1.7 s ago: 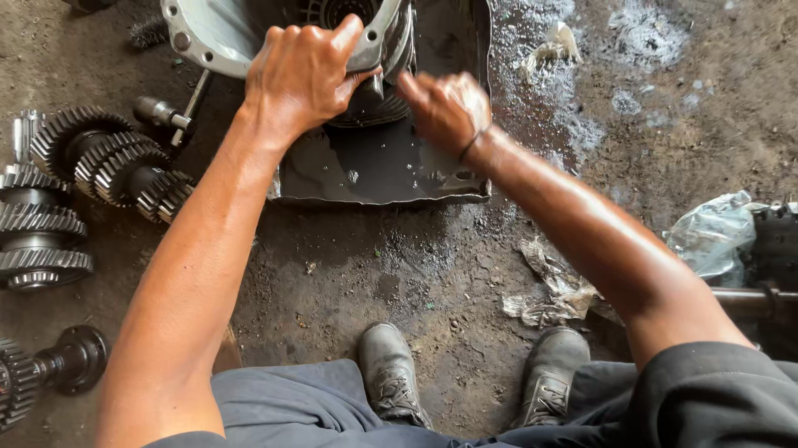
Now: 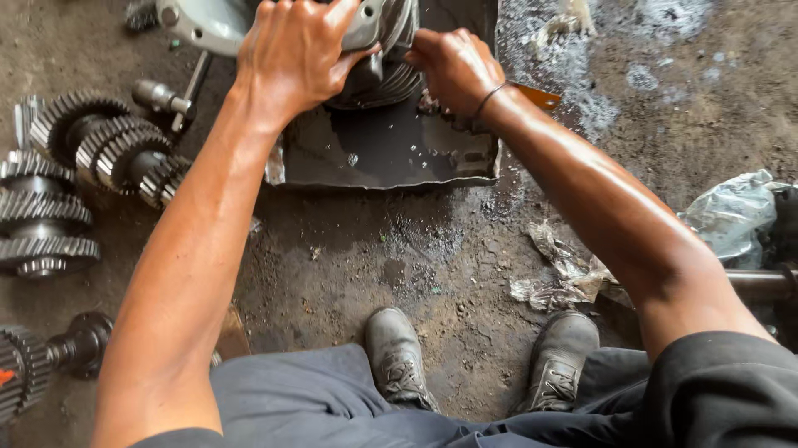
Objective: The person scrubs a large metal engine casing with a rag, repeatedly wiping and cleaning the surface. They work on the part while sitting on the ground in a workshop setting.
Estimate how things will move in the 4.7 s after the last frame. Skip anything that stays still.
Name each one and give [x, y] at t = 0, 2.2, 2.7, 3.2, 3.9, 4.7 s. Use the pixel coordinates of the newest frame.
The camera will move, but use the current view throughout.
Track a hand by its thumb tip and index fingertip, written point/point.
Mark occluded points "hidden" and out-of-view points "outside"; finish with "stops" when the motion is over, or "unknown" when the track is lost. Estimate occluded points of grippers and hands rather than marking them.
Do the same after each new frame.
orange-handled scraper: [530, 96] [542, 84] [523, 100] [469, 162] hidden hidden
right hand: [421, 44]/[425, 45] [454, 45]/[446, 28] [440, 59]/[435, 46] [400, 89]/[402, 77] [397, 99]/[404, 81] [387, 99]/[400, 73]

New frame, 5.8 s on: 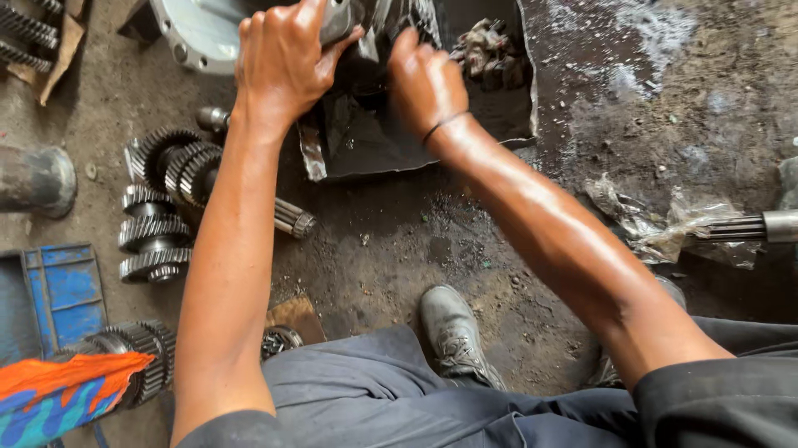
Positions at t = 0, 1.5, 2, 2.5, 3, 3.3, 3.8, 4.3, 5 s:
large grey metal engine casing: [330, 27] [342, 13] [343, 16] [323, 22] [324, 28] [329, 18] [339, 14] [330, 20] [321, 30]
left hand: [353, 32]/[319, 7] [346, 23]/outside [360, 25]/[324, 3] [347, 30]/outside [348, 34]/[313, 1] [353, 31]/outside [351, 39]/[315, 23] [355, 45]/[315, 30] [351, 49]/[312, 36]
right hand: [395, 74]/[404, 53] [397, 69]/[404, 57] [387, 71]/[399, 66] [387, 82]/[393, 54] [395, 88]/[394, 48] [395, 64]/[398, 51] [381, 60]/[396, 73] [384, 59]/[398, 75] [383, 53]/[395, 68]

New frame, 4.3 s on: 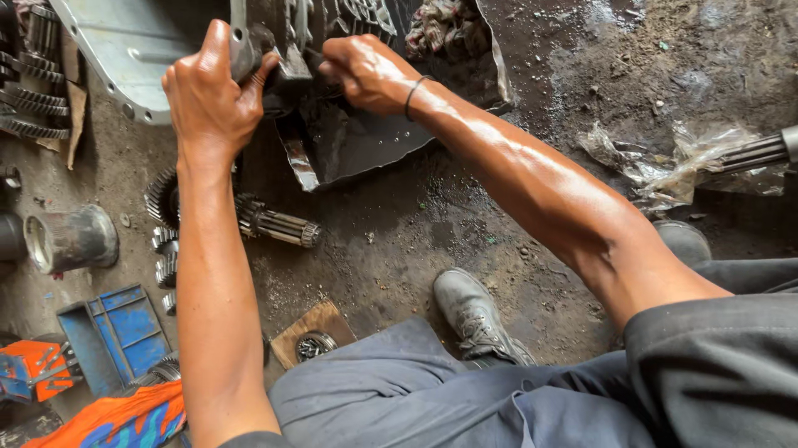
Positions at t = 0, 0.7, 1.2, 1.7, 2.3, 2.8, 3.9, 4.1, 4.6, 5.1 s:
large grey metal engine casing: [247, 42] [243, 54] [242, 60] [235, 58] [231, 47] [223, 45] [195, 36] [205, 40] [202, 29] [211, 49]
orange-handled scraper: hidden [475, 53] [476, 36] [485, 40] hidden hidden hidden hidden hidden hidden
left hand: [279, 59]/[236, 56] [277, 63]/[237, 61] [271, 70]/[231, 67] [271, 68]/[230, 66] [272, 67]/[231, 60] [274, 62]/[230, 56] [274, 59]/[231, 42] [273, 54]/[243, 41] stops
right hand: [323, 62]/[343, 73] [320, 56]/[338, 67] [326, 58]/[338, 63] [318, 63]/[342, 75] [315, 63]/[342, 82] [324, 58]/[354, 79] [334, 54]/[349, 55] [340, 78]/[350, 70] [349, 39]/[357, 35] [342, 45]/[356, 40]

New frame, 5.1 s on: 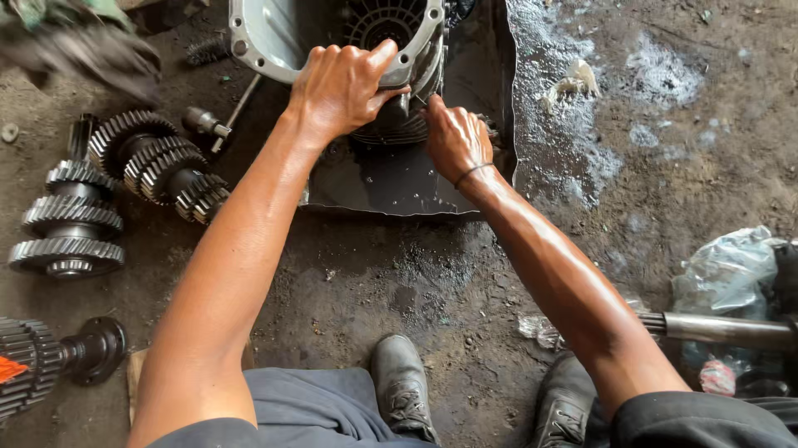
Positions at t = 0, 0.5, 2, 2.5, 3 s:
large grey metal engine casing: [347, 47] [339, 52] [359, 85] [351, 73] [365, 80]
orange-handled scraper: hidden hidden [466, 182] [541, 207] [486, 207]
dirty crumpled brownish rag: [489, 129] [489, 129] [489, 129] [489, 129] [453, 158]
left hand: [394, 90]/[379, 63] [394, 87]/[378, 65] [406, 95]/[395, 56] [400, 99]/[385, 72] [408, 106]/[402, 61]
right hand: [427, 116]/[437, 120] [420, 136]/[428, 135] [439, 165]/[438, 171] [475, 196]/[478, 193] [450, 160]/[445, 155]

